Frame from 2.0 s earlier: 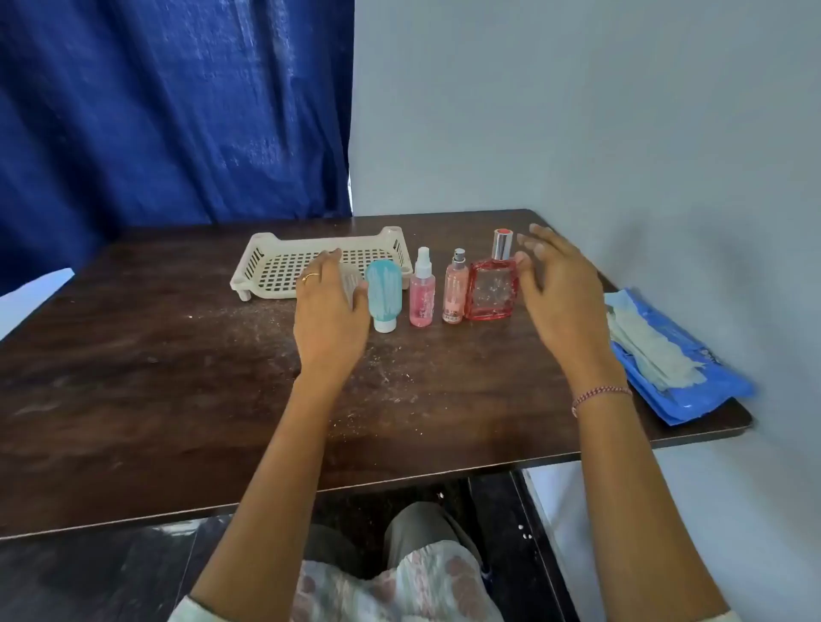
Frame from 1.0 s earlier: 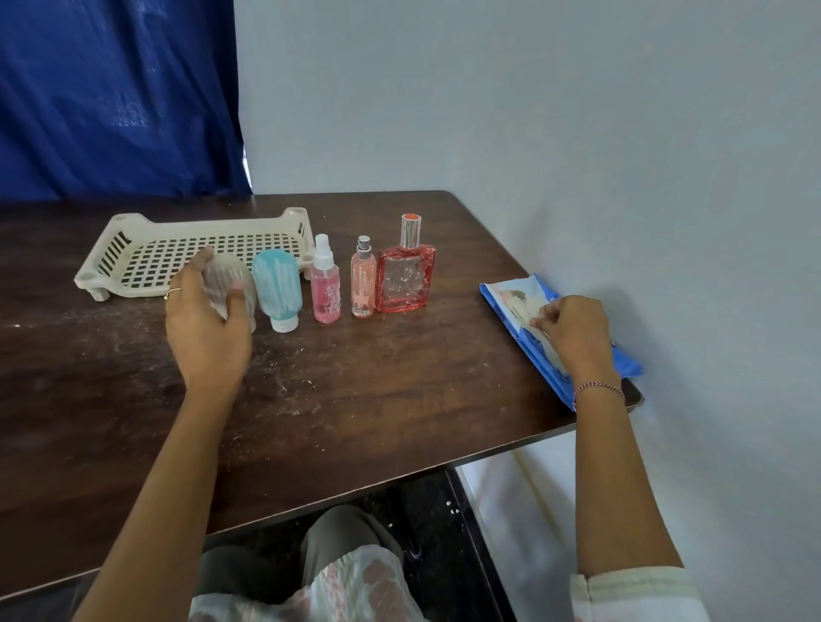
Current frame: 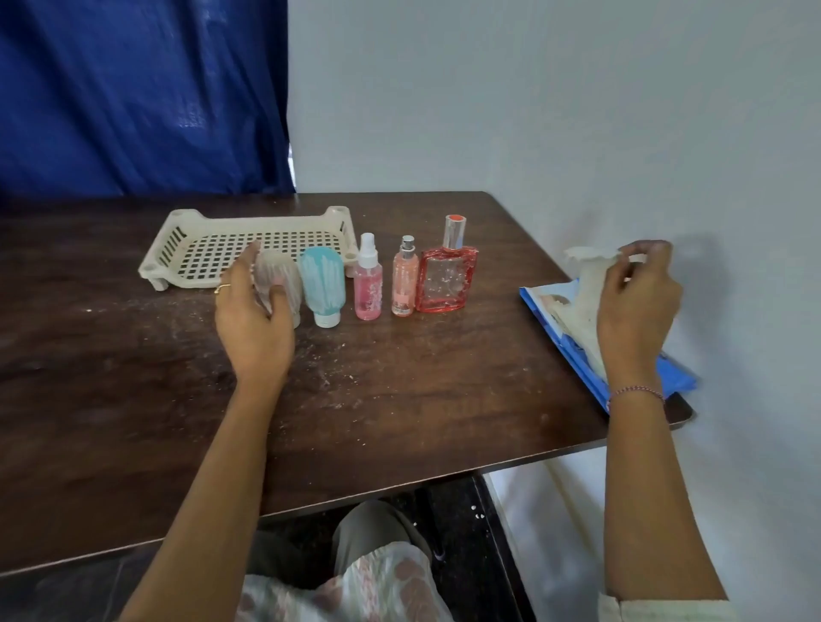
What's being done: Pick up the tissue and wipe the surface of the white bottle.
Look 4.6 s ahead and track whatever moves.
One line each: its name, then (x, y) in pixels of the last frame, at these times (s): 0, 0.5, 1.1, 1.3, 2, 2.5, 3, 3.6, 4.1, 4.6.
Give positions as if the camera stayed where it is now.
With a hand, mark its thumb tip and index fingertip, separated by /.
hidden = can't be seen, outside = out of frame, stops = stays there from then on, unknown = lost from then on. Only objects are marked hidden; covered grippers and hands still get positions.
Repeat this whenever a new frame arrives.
white squeeze bottle: (278, 285) (278, 285) (280, 283) (280, 282) (276, 287) (242, 304) (238, 318) (243, 318) (243, 318) (251, 316)
white tissue: (591, 292) (510, 274) (421, 275) (393, 266) (312, 218) (233, 242) (225, 269) (235, 275) (235, 277) (220, 269)
left hand: (276, 277)/(253, 242) (274, 279)/(253, 244) (280, 280)/(262, 243) (273, 280)/(259, 245) (265, 270)/(263, 253) (240, 292)/(234, 259) (239, 290)/(236, 269) (243, 297)/(236, 279) (241, 291)/(242, 268) (248, 287)/(263, 269)
right hand: (631, 254)/(632, 250) (525, 260)/(522, 240) (445, 264)/(430, 245) (416, 239)/(408, 232) (330, 226)/(318, 209) (256, 243)/(250, 219) (246, 259)/(242, 250) (247, 264)/(242, 244) (251, 262)/(252, 252) (249, 269)/(239, 245)

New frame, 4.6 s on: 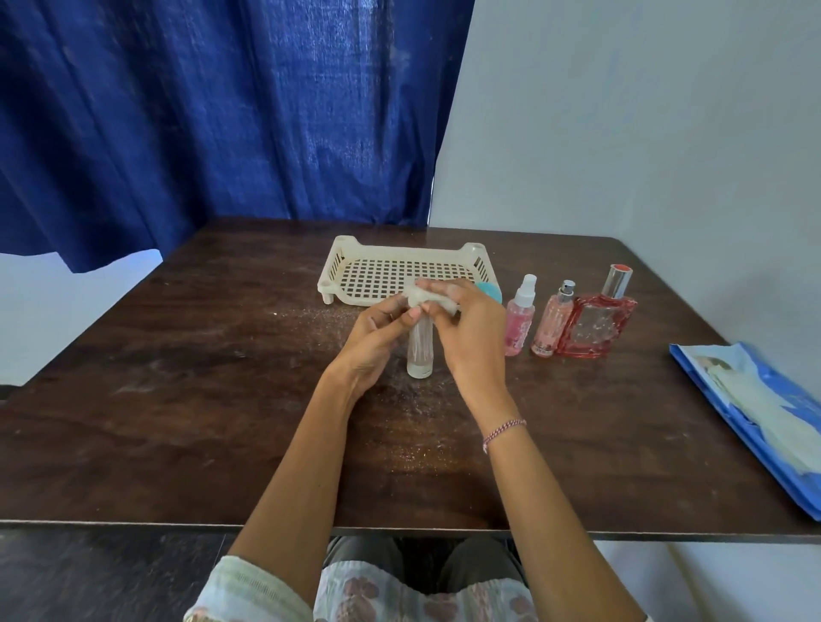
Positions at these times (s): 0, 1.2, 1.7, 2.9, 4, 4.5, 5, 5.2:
white squeeze bottle: (421, 339) (414, 338) (418, 336) (414, 324) (409, 324) (411, 323) (416, 328) (416, 328)
white tissue: (427, 298) (410, 311) (413, 313) (409, 359) (417, 351) (406, 348) (422, 344) (419, 339)
left hand: (423, 313)/(433, 298) (412, 302)/(421, 278) (427, 299)/(427, 279) (417, 302)/(423, 277) (400, 292)/(412, 270) (403, 295)/(419, 273) (409, 299)/(427, 276) (410, 298)/(429, 276)
right hand: (429, 297)/(423, 276) (409, 320)/(411, 306) (419, 323)/(418, 311) (414, 369)/(413, 355) (421, 350)/(417, 339) (407, 355)/(409, 347) (419, 345)/(423, 338) (416, 345)/(416, 332)

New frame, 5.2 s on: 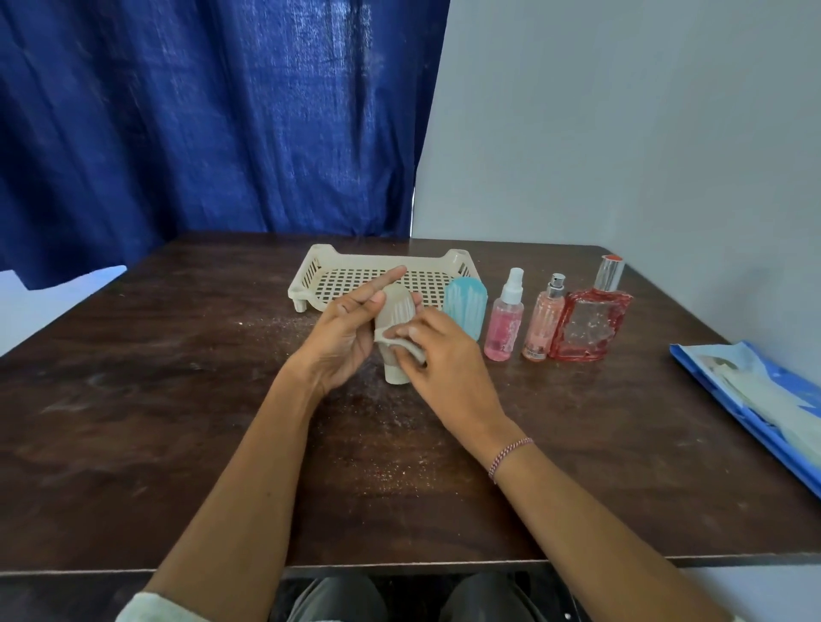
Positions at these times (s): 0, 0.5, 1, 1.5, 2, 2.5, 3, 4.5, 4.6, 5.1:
white tissue: (396, 340) (387, 335) (389, 332) (397, 324) (381, 345) (402, 330) (399, 338) (382, 373) (392, 349) (391, 353)
left hand: (386, 294)/(406, 271) (389, 297)/(415, 273) (392, 300)/(417, 274) (393, 300)/(420, 276) (395, 304)/(420, 278) (389, 302)/(417, 281) (389, 297)/(414, 280) (378, 290)/(405, 288) (380, 289)/(405, 285) (400, 289)/(405, 276)
right hand: (393, 347)/(393, 332) (395, 339)/(393, 331) (393, 333)/(396, 325) (406, 323)/(405, 309) (388, 353)/(390, 346) (411, 333)/(415, 328) (408, 343)/(406, 334) (388, 378)/(381, 363) (394, 352)/(392, 337) (392, 361)/(389, 348)

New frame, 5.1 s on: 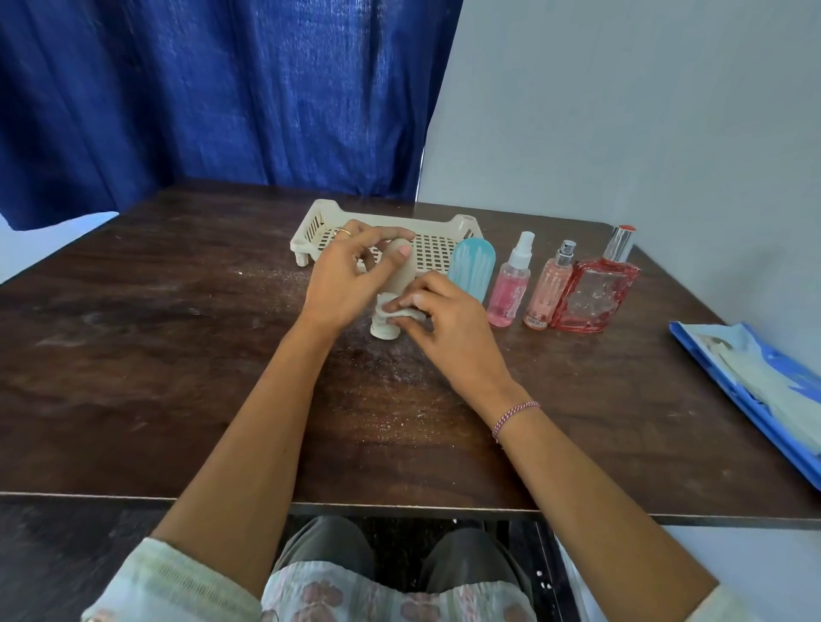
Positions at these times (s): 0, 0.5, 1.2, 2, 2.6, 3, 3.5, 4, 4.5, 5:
white squeeze bottle: (394, 286) (386, 277) (390, 261) (407, 266) (412, 272) (415, 277) (415, 283) (424, 294) stops
white tissue: (395, 309) (381, 323) (394, 302) (411, 286) (400, 288) (402, 285) (413, 269) (429, 257) (446, 252) (457, 248)
left hand: (409, 243)/(414, 231) (401, 246)/(395, 226) (371, 227)/(393, 207) (390, 231)/(418, 211) (406, 235)/(435, 219) (415, 236)/(446, 220) (424, 245)/(458, 220) (435, 254)/(466, 234) (429, 251)/(461, 245) (431, 248)/(460, 242)
right hand: (395, 317)/(393, 304) (384, 328)/(384, 318) (394, 306)/(397, 287) (413, 284)/(417, 278) (415, 287)/(408, 276) (418, 287)/(408, 271) (427, 276)/(422, 258) (442, 264)/(437, 252) (465, 254)/(458, 243) (476, 254)/(469, 238)

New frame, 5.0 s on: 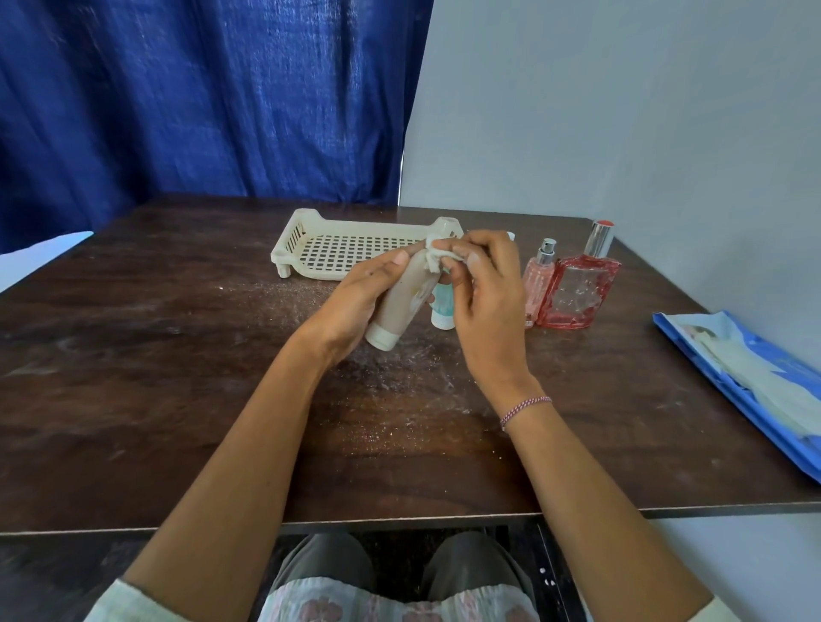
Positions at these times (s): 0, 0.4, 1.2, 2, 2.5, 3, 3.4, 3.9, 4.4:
white squeeze bottle: (405, 295) (407, 299) (381, 285) (376, 277) (384, 285) (396, 299) (387, 300) (388, 306) (372, 285)
white tissue: (437, 253) (439, 258) (410, 273) (398, 278) (403, 276) (424, 262) (390, 289) (401, 273) (397, 272)
left hand: (410, 254)/(441, 246) (412, 257)/(443, 257) (373, 233)/(415, 240) (360, 224)/(402, 224) (370, 230)/(411, 234) (393, 244)/(427, 253) (386, 242)/(428, 247) (396, 240)/(432, 261) (366, 226)/(404, 233)
right hand: (456, 258)/(448, 242) (454, 256)/(447, 247) (421, 275)/(423, 263) (398, 289)/(405, 278) (406, 286)/(411, 275) (430, 267)/(438, 264) (392, 297)/(394, 280) (413, 279)/(413, 266) (403, 278)/(402, 264)

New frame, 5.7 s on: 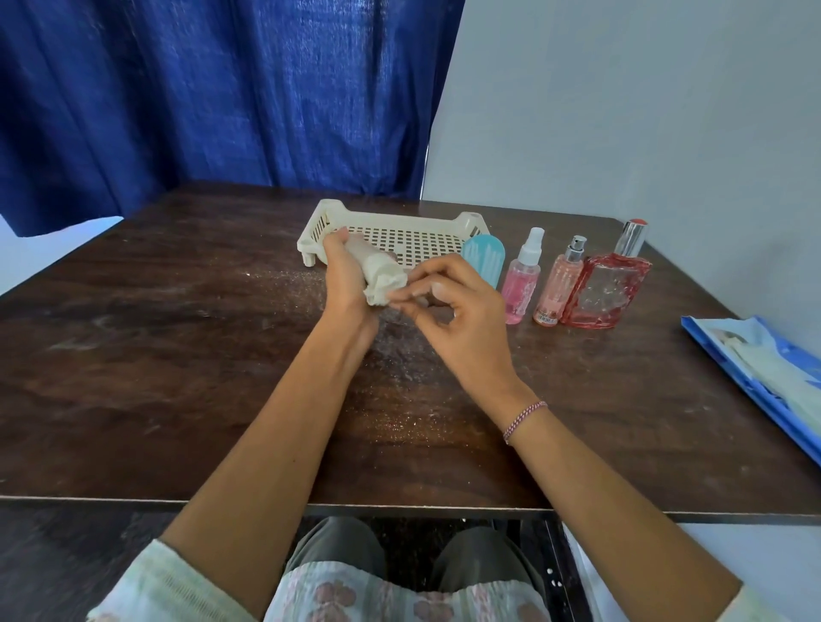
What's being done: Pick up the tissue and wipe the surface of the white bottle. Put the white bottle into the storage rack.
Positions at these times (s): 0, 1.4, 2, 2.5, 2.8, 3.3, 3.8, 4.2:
white squeeze bottle: (372, 262) (403, 254) (403, 252) (387, 239) (390, 238) (391, 239) (376, 228) (341, 196)
white tissue: (387, 286) (396, 291) (414, 275) (404, 320) (410, 347) stops
left hand: (355, 229)/(379, 237) (386, 227)/(409, 210) (389, 211)/(414, 193) (378, 206)/(393, 191) (380, 204)/(398, 185) (378, 206)/(401, 188) (358, 216)/(363, 201) (328, 185)/(324, 173)
right hand: (399, 297)/(399, 285) (407, 295)/(407, 279) (422, 283)/(432, 281) (408, 326)/(416, 314) (403, 330)/(410, 328) (392, 256)/(408, 241) (362, 236)/(393, 226) (338, 207)/(356, 196)

